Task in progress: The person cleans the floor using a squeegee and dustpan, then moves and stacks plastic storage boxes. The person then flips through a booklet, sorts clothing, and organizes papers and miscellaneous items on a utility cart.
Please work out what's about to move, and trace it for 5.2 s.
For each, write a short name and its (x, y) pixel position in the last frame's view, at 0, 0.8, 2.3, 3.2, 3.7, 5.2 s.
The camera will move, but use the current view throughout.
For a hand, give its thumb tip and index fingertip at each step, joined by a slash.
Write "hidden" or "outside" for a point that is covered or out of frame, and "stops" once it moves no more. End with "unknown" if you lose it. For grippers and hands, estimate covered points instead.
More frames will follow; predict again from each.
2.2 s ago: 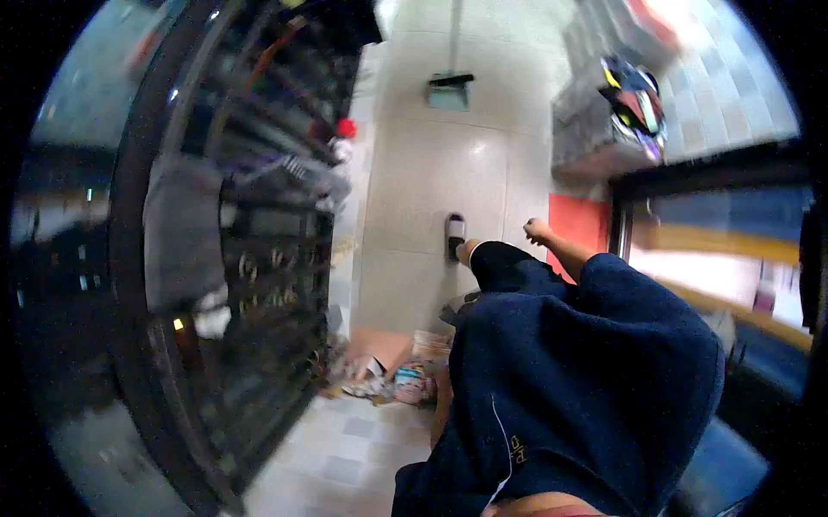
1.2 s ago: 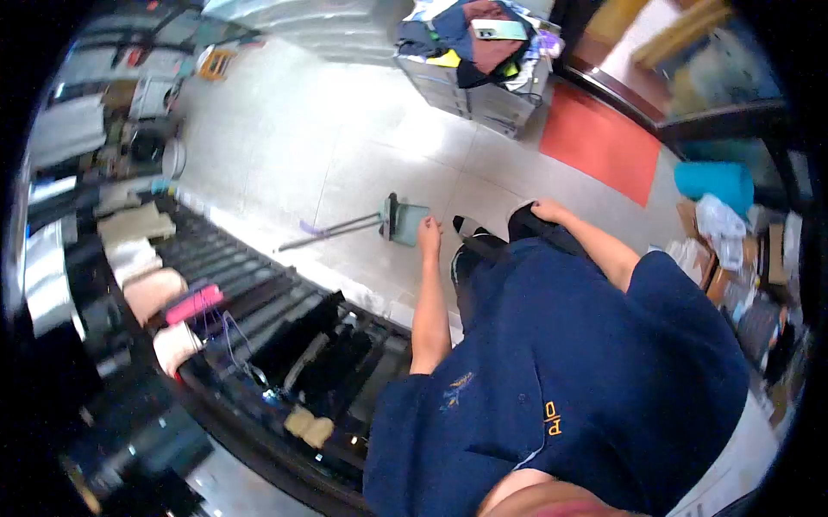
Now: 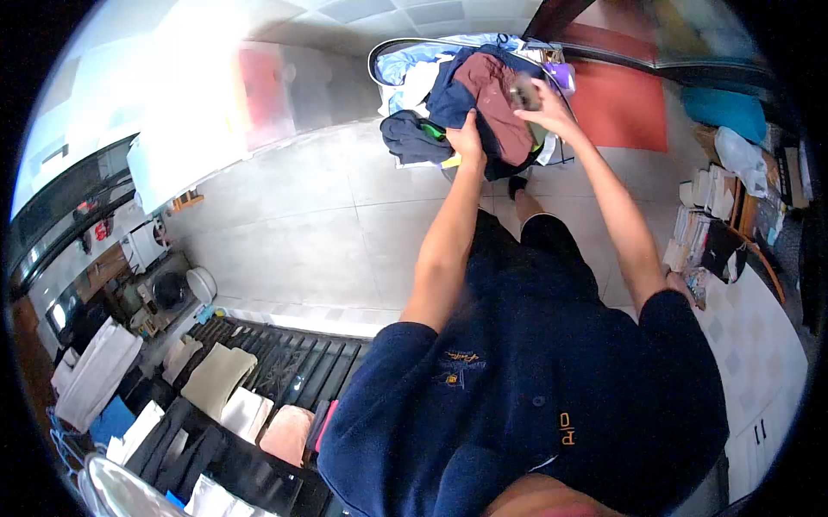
light green smartphone: (524, 94) (519, 98) hidden (543, 106) stops
maroon and navy garment: (481, 101) (345, 181) (513, 198) (623, 190) (635, 184) (570, 128)
neon yellow-green garment: hidden hidden (572, 158) (598, 222) (579, 162) (543, 132)
white garment: (417, 85) (417, 85) (417, 85) (417, 85) (417, 85) (395, 75)
left hand: (475, 112)/(462, 112) (321, 213)/(318, 182) (622, 213)/(628, 202) (597, 228)/(606, 188) (609, 197)/(625, 165) (441, 118)/(419, 93)
right hand: (520, 111)/(527, 82) (508, 116)/(531, 90) (602, 155)/(591, 141) (627, 215)/(619, 199) (650, 213)/(626, 192) (559, 130)/(559, 126)

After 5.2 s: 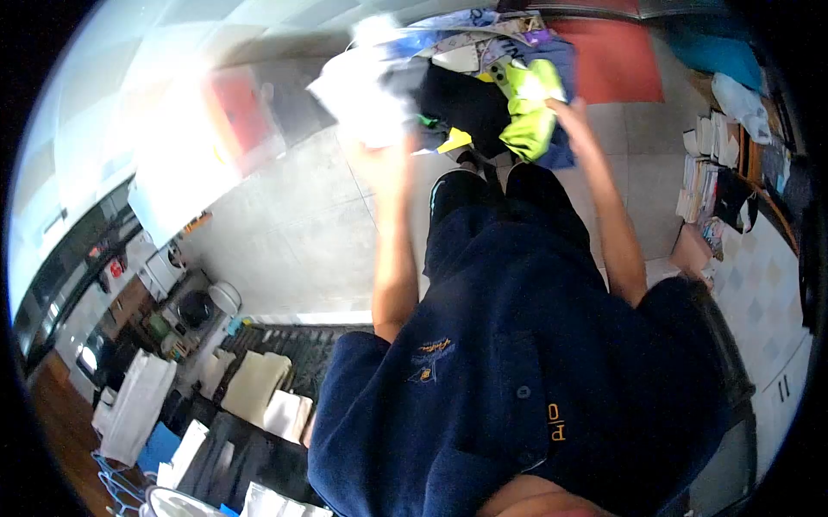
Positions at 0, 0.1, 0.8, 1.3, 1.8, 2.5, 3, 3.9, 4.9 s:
maroon and navy garment: (559, 97) (615, 122) (648, 180) (629, 157) (600, 119) (594, 239) (590, 266) hidden (761, 204)
neon yellow-green garment: (530, 106) (574, 170) (589, 266) (615, 169) (593, 145) (586, 139) (582, 136) (690, 224) hidden
white garment: (362, 88) (475, 90) (604, 205) (579, 166) (543, 144) (566, 229) (568, 254) (668, 232) (796, 312)
black garment: (463, 103) (463, 103) (463, 103) (484, 115) (443, 66) (591, 174) (611, 197) (682, 285) (784, 338)
white monogram belt: (355, 55) (355, 55) (355, 55) (355, 55) (355, 55) (355, 55) (360, 51) (773, 215) hidden
left hand: (418, 119)/(392, 98) (532, 149)/(526, 124) (581, 212)/(589, 197) (461, 104)/(455, 85) (473, 113)/(454, 98) (540, 164)/(537, 141) (373, 73)/(366, 79) (755, 211)/(770, 209) unknown
right hand: (546, 102)/(547, 97) (597, 129)/(581, 122) (628, 209)/(622, 208) (601, 166)/(607, 160) (571, 143)/(574, 133) (611, 189)/(612, 176) (629, 227)/(630, 215) (661, 292)/(669, 278) (775, 324)/(793, 309)

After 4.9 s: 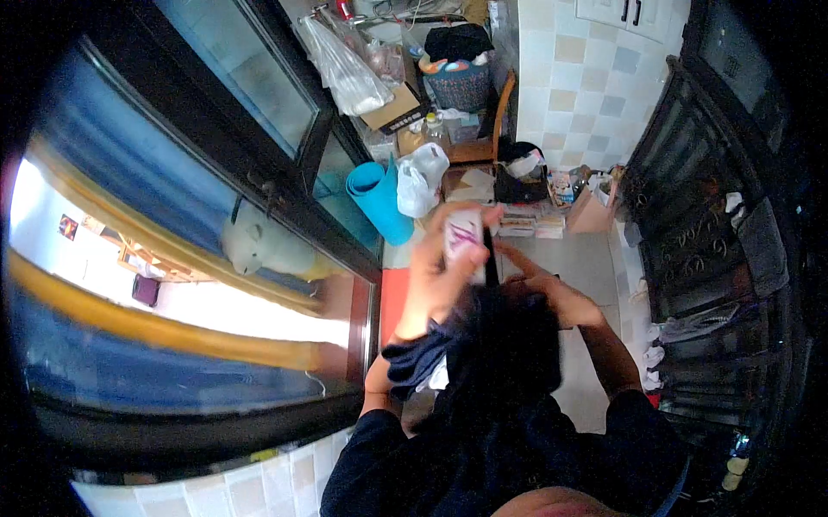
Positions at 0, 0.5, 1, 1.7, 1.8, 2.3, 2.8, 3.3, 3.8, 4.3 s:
maroon and navy garment: (411, 362) hidden hidden hidden hidden hidden hidden hidden (423, 44) hidden
neon yellow-green garment: hidden hidden hidden hidden hidden hidden hidden (412, 62) (422, 41) (422, 41)
white garment: (437, 375) hidden hidden hidden hidden hidden (459, 75) (429, 57) (462, 63) (449, 45)
black garment: (505, 349) (413, 222) (467, 109) (480, 68) (473, 63) (472, 65) (473, 63) (462, 41) (459, 38) (450, 28)
white monogram belt: (466, 243) (439, 141) (506, 99) (539, 68) (532, 63) (536, 69) (545, 70) (485, 18) (419, 70) hidden
folded black cloth: (457, 43) (457, 43) (457, 43) (455, 35) (455, 34) (438, 36) (449, 30) (435, 23) hidden hidden
left hand: (486, 251)/(491, 221) (408, 104)/(433, 97) (451, 93)/(446, 89) (469, 43)/(460, 36) (466, 42)/(460, 38) (421, 31)/(426, 30) (458, 47)/(458, 41) (423, 50)/(432, 53) (421, 51)/(423, 56) (421, 57)/(416, 53)
right hand: (522, 323)/(492, 276) (457, 211)/(432, 193) (496, 114)/(488, 104) (503, 76)/(507, 81) (498, 70)/(501, 75) (495, 71)/(501, 75) (496, 70)/(502, 72) (474, 25)/(476, 29) (471, 33)/(478, 35) (477, 53)/(486, 49)

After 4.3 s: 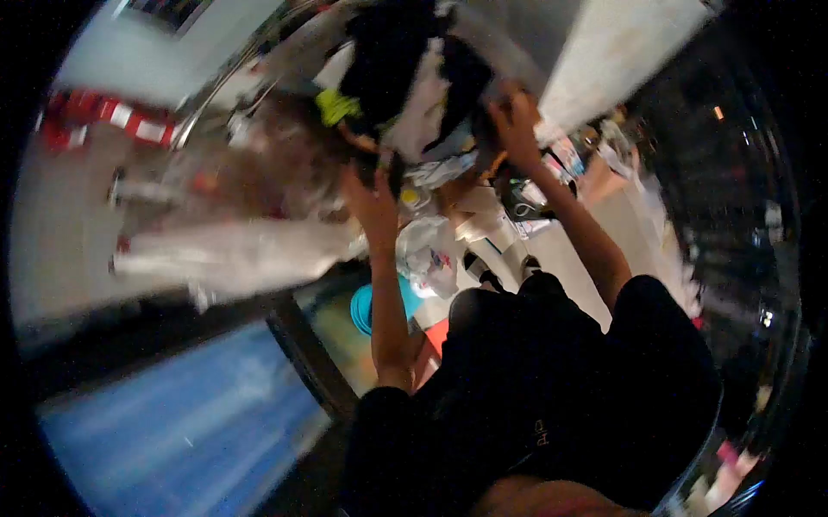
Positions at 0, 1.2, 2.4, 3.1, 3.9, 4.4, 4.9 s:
light green smartphone: hidden (578, 509) outside outside stops
left hand: (382, 176)/(358, 164) (594, 439)/(593, 434) outside outside (592, 510)/(585, 516) (590, 504)/(578, 513) (588, 498)/(578, 505)
right hand: (490, 112)/(501, 92) (595, 462)/(595, 453) outside outside outside outside (601, 513)/(599, 512)

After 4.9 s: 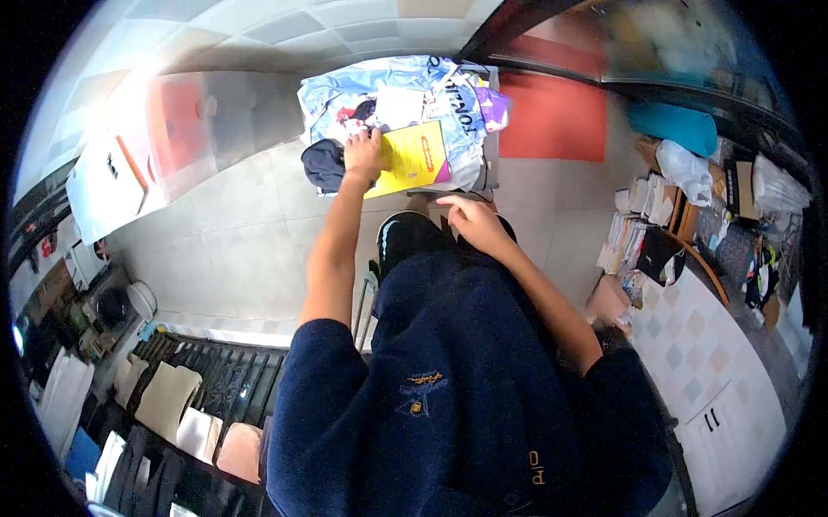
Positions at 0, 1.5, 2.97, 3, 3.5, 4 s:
yellow and purple book: (409, 158) (579, 256) (653, 329) (655, 327) (669, 282) (667, 277)
left hand: (387, 161)/(376, 136) (560, 258)/(561, 245) (654, 330)/(655, 325) (656, 328)/(657, 323) (666, 286)/(665, 280) (660, 280)/(660, 281)
right hand: (452, 212)/(441, 203) (583, 288)/(579, 268) (618, 350)/(613, 343) (618, 351)/(613, 343) (629, 358)/(625, 351) (639, 349)/(633, 345)

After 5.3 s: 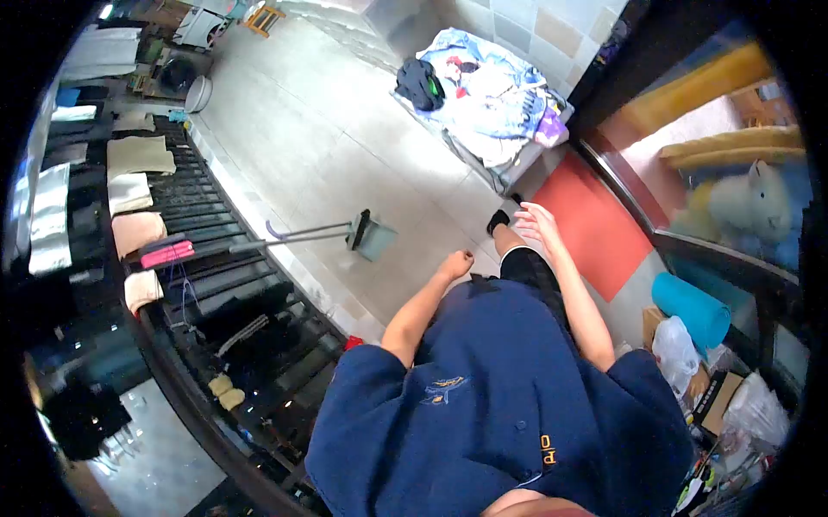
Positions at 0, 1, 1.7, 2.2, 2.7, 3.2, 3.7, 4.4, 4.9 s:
dark gray and green cloth: (419, 84) (278, 33) outside stops
blue printed plastic bag: (485, 88) (485, 88) (485, 88) (474, 95) (441, 70) (428, 70) (364, 65) (353, 80) (348, 78)
small white box: (484, 83) (484, 83) (484, 82) (493, 122) (509, 130) (460, 91) (474, 134) (487, 141) hidden
left hand: (470, 260)/(467, 257) (270, 13)/(257, 17) (291, 3)/(280, 4) (431, 81)/(416, 68) (401, 57)/(398, 53) (394, 74)/(393, 70) (289, 55)/(290, 47) (289, 58)/(294, 61) (294, 58)/(300, 60)
right hand: (532, 206)/(523, 204) (512, 129)/(511, 134) (483, 91)/(497, 73) (477, 120)/(499, 124) (495, 117)/(513, 124) (449, 88)/(459, 98) (474, 139)/(486, 128) (488, 147)/(505, 136) (493, 138)/(502, 130)

